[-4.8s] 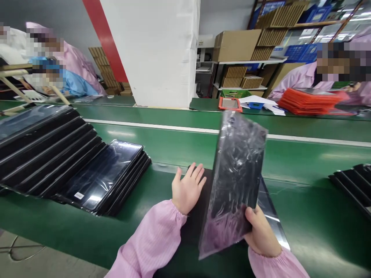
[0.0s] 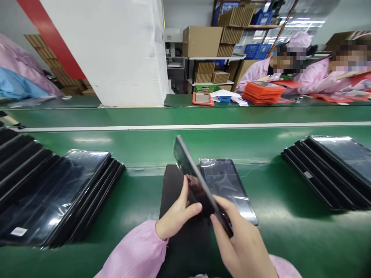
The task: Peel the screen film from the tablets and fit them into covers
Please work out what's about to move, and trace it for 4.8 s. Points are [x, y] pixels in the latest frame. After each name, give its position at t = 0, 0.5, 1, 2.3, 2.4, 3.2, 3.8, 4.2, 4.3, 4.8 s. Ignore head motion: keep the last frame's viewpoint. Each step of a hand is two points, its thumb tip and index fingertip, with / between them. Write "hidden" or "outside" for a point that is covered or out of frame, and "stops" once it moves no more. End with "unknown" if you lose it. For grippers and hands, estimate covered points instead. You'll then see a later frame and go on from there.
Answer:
black tablet with clear film: [198, 184] [175, 195] [182, 198] [185, 197] [185, 197] [184, 199] [184, 200] [182, 197] [182, 194] [182, 194]
left hand: [196, 199]/[191, 177] [156, 203]/[167, 195] unknown
right hand: [215, 216]/[209, 200] [199, 206]/[195, 188] [197, 192]/[196, 185] [215, 188]/[210, 185] [215, 188]/[210, 186] [198, 174]/[194, 176] [204, 168]/[209, 176] [203, 170]/[206, 170] [210, 170]/[213, 168] [237, 182]/[235, 176]

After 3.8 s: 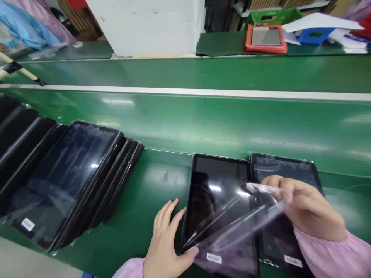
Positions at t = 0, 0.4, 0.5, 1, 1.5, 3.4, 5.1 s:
black tablet with clear film: [288, 212] [288, 212] [288, 212] [279, 209] [285, 217] [354, 245] [270, 216]
left hand: [188, 242]/[185, 209] [188, 238]/[178, 203] [186, 232]/[171, 201] [261, 277]/[279, 256] [262, 259]/[285, 245] unknown
right hand: [282, 192]/[286, 205] [268, 184]/[269, 182] [279, 185]/[278, 176] [317, 206]/[311, 192] [301, 166]/[294, 164] [367, 184]/[352, 182] [315, 188]/[296, 169]

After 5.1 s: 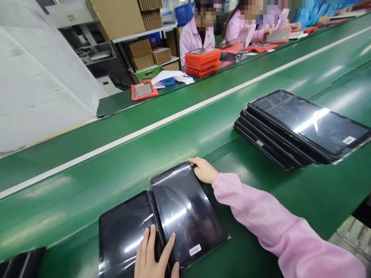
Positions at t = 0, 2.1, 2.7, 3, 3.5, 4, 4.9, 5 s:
black tablet with clear film: [187, 211] [162, 259] outside [165, 257] [164, 257] [177, 237] [169, 257] [170, 258]
right hand: [197, 170]/[185, 164] [186, 231]/[170, 249] [184, 219]/[180, 236] [182, 214]/[174, 228] [178, 223]/[172, 223] [174, 231]/[177, 216] [167, 205]/[163, 204] [166, 203]/[164, 197]

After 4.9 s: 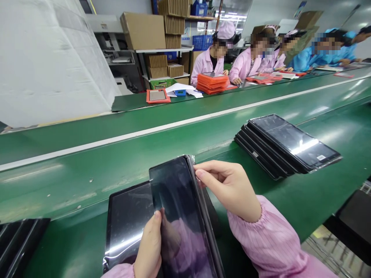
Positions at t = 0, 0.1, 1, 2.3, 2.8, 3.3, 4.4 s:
black tablet with clear film: [132, 225] [132, 225] hidden [115, 230] [156, 209] [155, 209] [164, 204]
black tablet with clear film: [183, 220] [183, 220] [143, 238] [118, 229] [148, 206] [146, 207] [152, 205]
left hand: [161, 208]/[170, 208] [161, 207]/[170, 207] [122, 249]/[112, 228] [102, 231]/[108, 235] [142, 183]/[158, 183] [143, 185]/[155, 185] [142, 185]/[158, 183]
right hand: [195, 171]/[190, 172] [194, 170]/[190, 169] [155, 204]/[163, 183] [138, 242]/[141, 223] [140, 196]/[139, 174] [145, 193]/[138, 176] [153, 186]/[139, 178]

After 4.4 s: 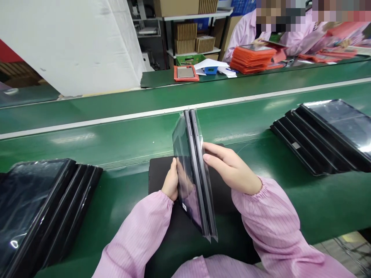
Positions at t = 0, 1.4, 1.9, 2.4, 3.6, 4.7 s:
right hand: [202, 154]/[187, 146] [196, 155]/[184, 142] [200, 157]/[184, 144] [202, 171]/[189, 145] [199, 174]/[188, 152] [198, 175]/[188, 150]

